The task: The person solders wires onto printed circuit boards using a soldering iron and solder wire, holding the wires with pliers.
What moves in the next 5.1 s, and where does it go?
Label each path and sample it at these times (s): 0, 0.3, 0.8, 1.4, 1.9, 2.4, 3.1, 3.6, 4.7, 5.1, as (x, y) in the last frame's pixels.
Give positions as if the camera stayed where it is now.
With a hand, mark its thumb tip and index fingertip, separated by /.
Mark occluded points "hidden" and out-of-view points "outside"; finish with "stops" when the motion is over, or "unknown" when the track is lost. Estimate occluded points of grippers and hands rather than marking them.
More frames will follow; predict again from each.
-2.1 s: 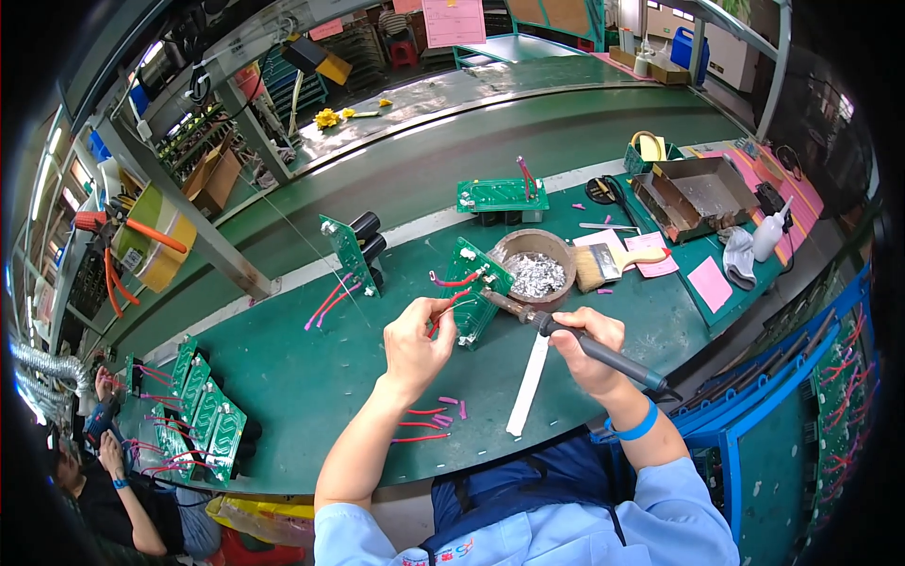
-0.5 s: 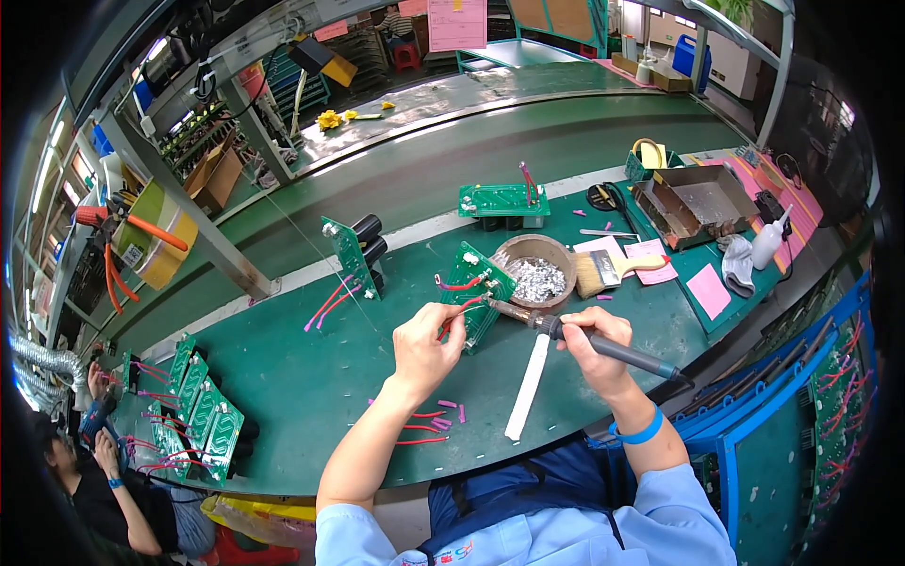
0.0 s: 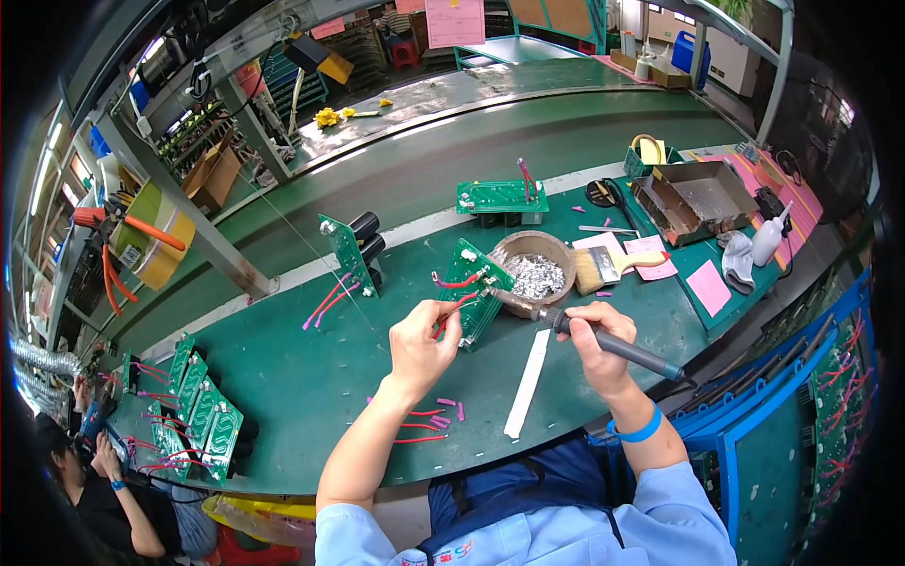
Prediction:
red wire with purple sleeve: (457, 312) (459, 312) (458, 310) (459, 312) (455, 312) (408, 373) hidden hidden hidden hidden
thin solder wire: (362, 316) (362, 316) (362, 316) (362, 316) (362, 316) (362, 316) (353, 329) stops
right hand: (567, 323)/(568, 316) (564, 321)/(560, 316) (563, 313)/(561, 311) (559, 312)/(559, 311) (573, 313)/(570, 310) (585, 327)/(583, 323) (562, 336)/(565, 320) (557, 327)/(557, 315) stops

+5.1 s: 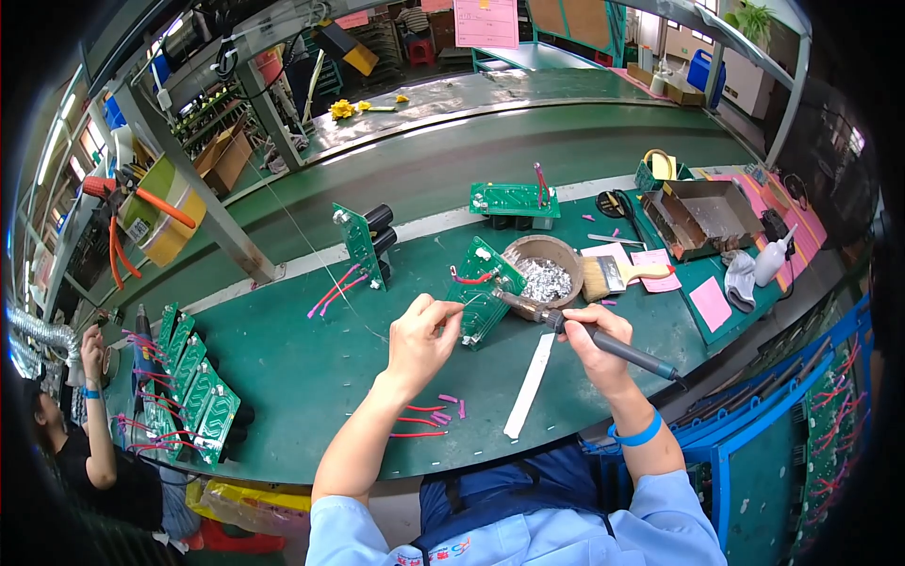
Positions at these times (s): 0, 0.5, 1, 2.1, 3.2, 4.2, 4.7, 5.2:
soldering iron: (583, 331) (582, 332) (542, 371) (626, 346) (596, 323) (613, 354) (617, 362) (633, 370)
red wire with purple sleeve: hidden hidden hidden (413, 368) (476, 300) (403, 370) stops
thin solder wire: (361, 320) (359, 320) (359, 319) (317, 350) (376, 302) (348, 330) (308, 320) (324, 334)
left hand: (458, 316)/(458, 310) (456, 316)/(457, 310) (452, 316)/(452, 310) (409, 373)/(401, 363) (467, 314)/(465, 308) (424, 378)/(427, 374) (376, 342)/(375, 329) (333, 279)/(327, 273)
right hand: (566, 326)/(564, 316) (561, 328)/(562, 316) (541, 379)/(530, 370) (610, 336)/(611, 324) (575, 314)/(573, 304) (610, 351)/(606, 340) (620, 359)/(617, 348) (639, 370)/(637, 357)

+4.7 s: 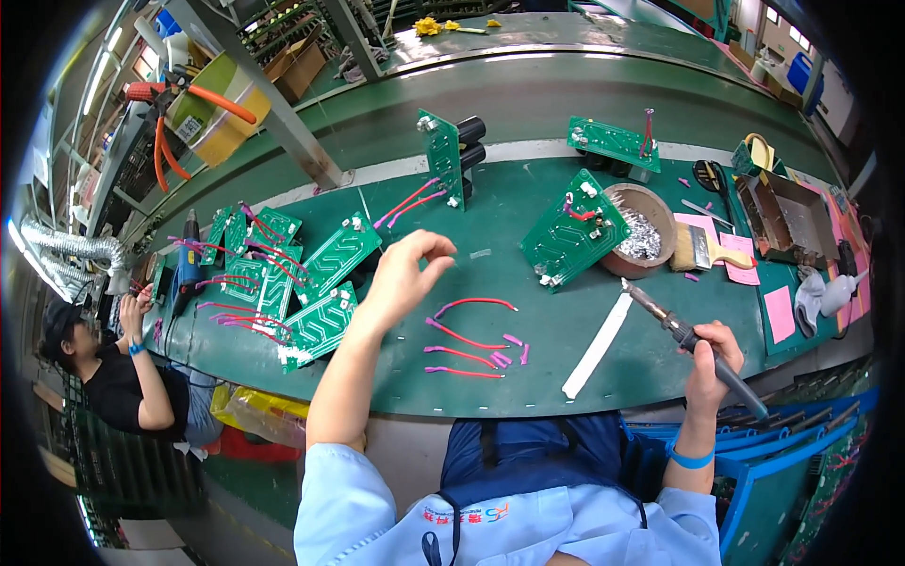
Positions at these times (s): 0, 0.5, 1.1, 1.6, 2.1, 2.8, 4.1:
soldering iron: (693, 345) (705, 359) (699, 364) (693, 370) (690, 370) stops
thin solder wire: (375, 231) (388, 249) (397, 258) stops
red wire with purple sleeve: (464, 338) (464, 338) (464, 338) (464, 338) (464, 338) (468, 348) (476, 317)
left hand: (448, 265)/(448, 251) (407, 192)/(401, 185) (457, 329)/(459, 323) (466, 375)/(471, 345) (438, 362)/(440, 339) (437, 337)/(441, 329) (457, 367)/(461, 350)
right hand: (697, 343)/(696, 330) (711, 361)/(711, 346) (707, 367)/(706, 350) (701, 371)/(700, 356) (697, 369)/(696, 354) (696, 372)/(695, 356) (691, 372)/(690, 357)

